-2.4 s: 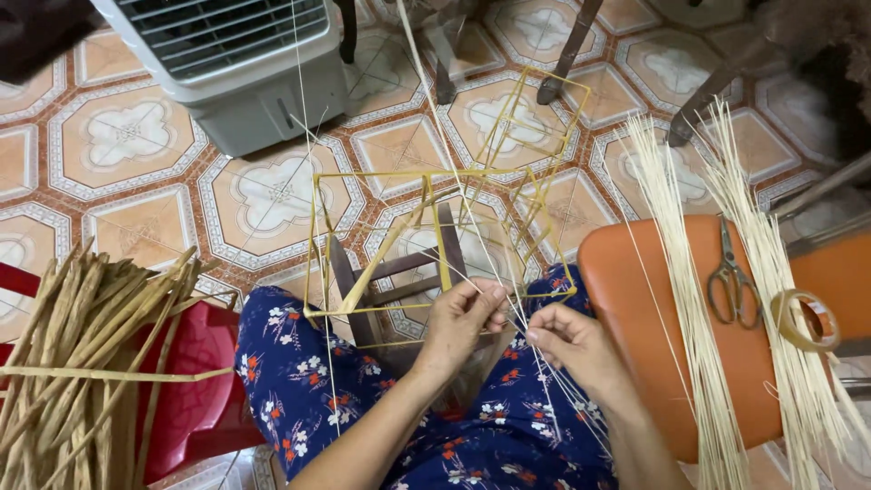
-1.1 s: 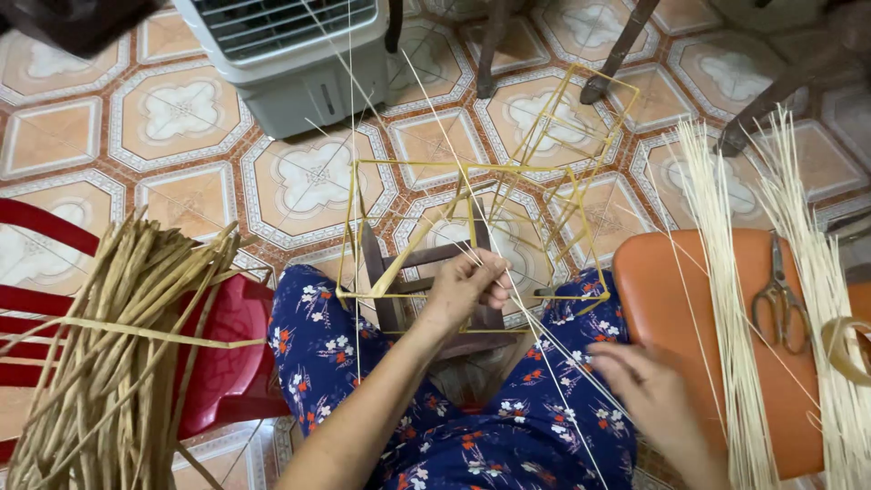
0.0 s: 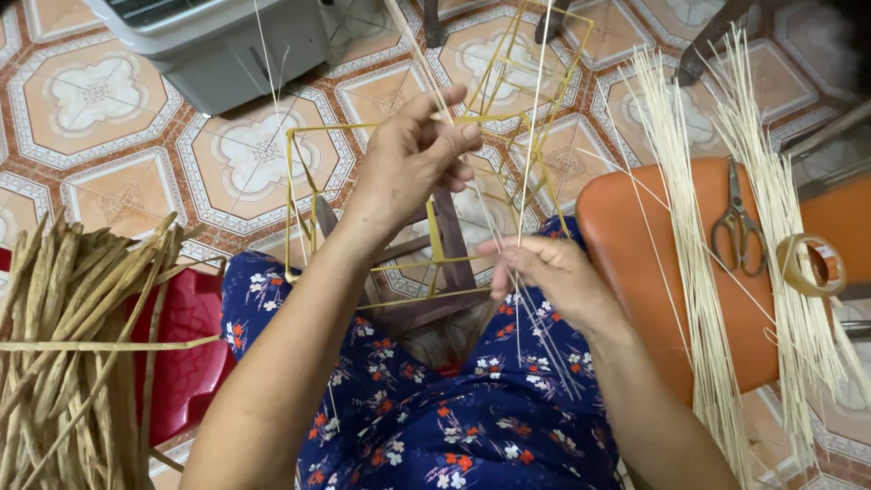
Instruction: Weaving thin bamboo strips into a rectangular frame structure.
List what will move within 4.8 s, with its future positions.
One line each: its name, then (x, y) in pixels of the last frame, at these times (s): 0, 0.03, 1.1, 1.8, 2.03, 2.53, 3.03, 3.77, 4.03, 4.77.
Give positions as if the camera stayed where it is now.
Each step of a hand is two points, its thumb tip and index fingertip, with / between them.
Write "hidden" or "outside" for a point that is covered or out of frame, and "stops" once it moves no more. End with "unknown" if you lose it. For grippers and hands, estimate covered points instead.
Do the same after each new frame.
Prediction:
bunch of thin bamboo strips: (483, 204) (489, 203) (549, 217) (589, 214) (594, 207) (555, 211) (487, 213) hidden hidden (581, 52)
yellow rectangular wire frame: (429, 197) (429, 197) (429, 197) (429, 197) (429, 197) (429, 197) (429, 197) (429, 197) (430, 208) (416, 213)
left hand: (469, 132)/(465, 102) (475, 132)/(465, 95) (510, 357)/(525, 369) (379, 371)/(395, 370) (376, 380)/(393, 349) (433, 338)/(453, 339) (411, 321)/(430, 323) (293, 270)/(295, 250) (302, 276)/(294, 252) (330, 264)/(315, 232)
right hand: (510, 252)/(483, 254) (511, 247)/(484, 250) (544, 248)/(520, 250) (595, 198)/(567, 202) (588, 201)/(563, 196) (533, 226)/(509, 228) (517, 249)/(525, 198) unknown

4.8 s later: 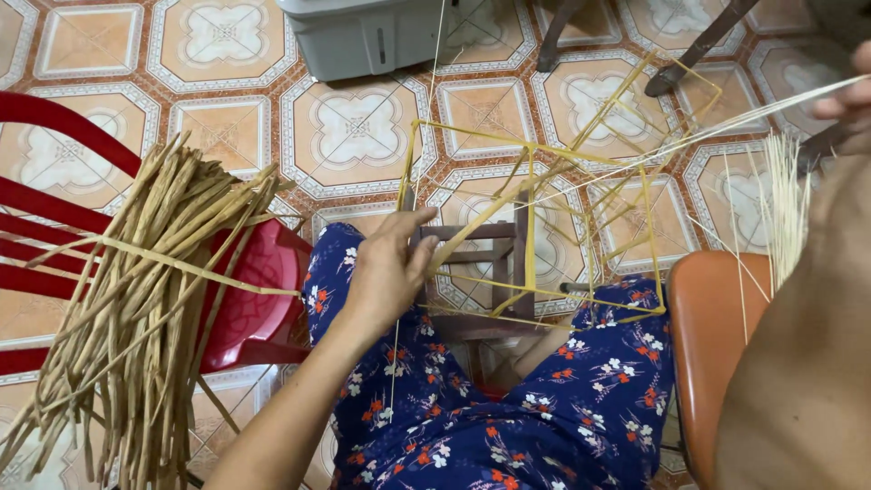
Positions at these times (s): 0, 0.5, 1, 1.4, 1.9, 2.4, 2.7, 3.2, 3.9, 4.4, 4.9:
bunch of thin bamboo strips: (749, 117) (781, 98) (783, 116) (796, 92) (675, 214) (581, 230) (553, 255) (667, 179) (473, 196) (500, 187) (532, 195)
left hand: (435, 243)/(429, 209) (440, 241)/(429, 242) (439, 235)/(428, 224) (443, 224)/(438, 206) (609, 288)/(655, 308) (579, 269)/(604, 275) (552, 300)/(569, 300) (435, 257)/(426, 232) (425, 257)/(417, 256) (422, 252)/(419, 257) (425, 251)/(426, 257)
right hand: (856, 92)/(831, 70) outside (859, 81)/(843, 74) outside (647, 134)/(648, 114) (628, 93)/(622, 63) (592, 201)/(564, 193) (678, 164)/(655, 169) (466, 207)/(456, 216) (492, 191)/(481, 196) (514, 209)/(503, 215)

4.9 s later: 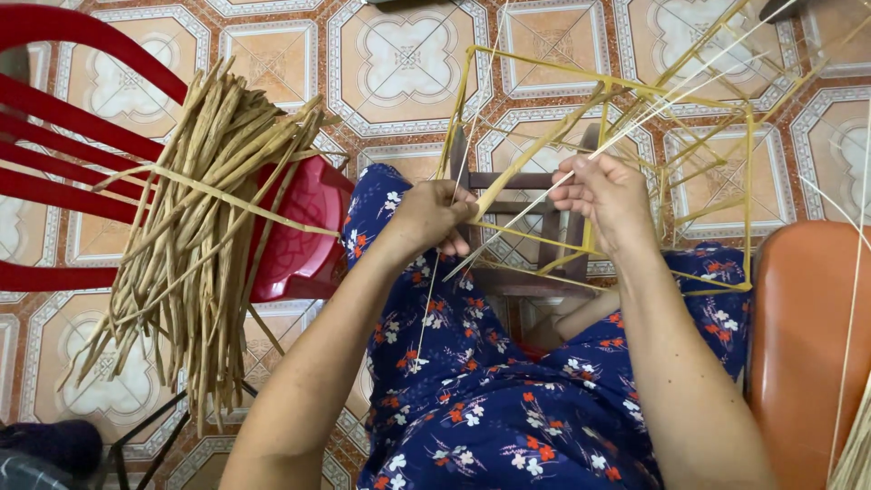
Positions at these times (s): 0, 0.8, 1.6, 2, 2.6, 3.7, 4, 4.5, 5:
bunch of thin bamboo strips: (606, 144) (545, 133) (496, 165) (488, 174) (487, 186) (462, 178) (471, 178) (480, 181) (471, 159)
flat tan binding strip: (504, 178) (504, 178) (504, 178) (504, 178) (504, 178) (517, 170) (533, 192) (511, 251) (541, 188)
left hand: (473, 205)/(474, 211) (465, 201)/(468, 206) (463, 204)/(464, 207) (464, 202)/(464, 202) (463, 209)/(467, 203) (481, 218)/(468, 218) (477, 215)/(472, 225) (470, 196)/(462, 185) (493, 219)/(484, 210)
right hand: (581, 160)/(566, 166) (533, 140)/(524, 150) (480, 194)/(485, 198) (484, 184)/(486, 194) (489, 269)/(492, 234) (575, 185)/(537, 182) (498, 262)/(506, 233) (522, 259)/(511, 273) (588, 172)/(558, 168)

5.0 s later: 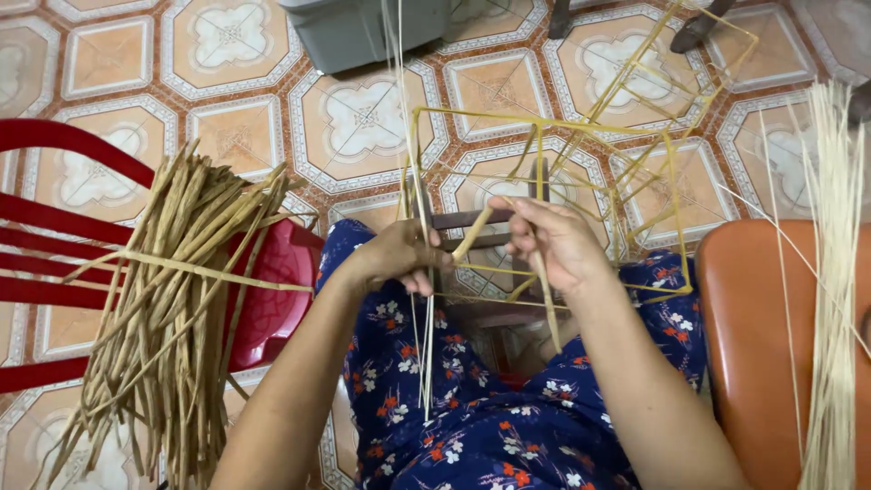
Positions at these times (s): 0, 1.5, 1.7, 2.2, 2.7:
bunch of thin bamboo strips: (421, 204) (423, 203) (428, 220) stops
flat tan binding strip: (479, 225) (464, 215) stops
single thin bamboo strip: (785, 286) (738, 330) (804, 255) (657, 180) (475, 195)
right hand: (523, 204)/(498, 204) (760, 364)/(761, 361) (807, 343)/(802, 319) (714, 160)/(713, 163) (478, 197)/(477, 199)

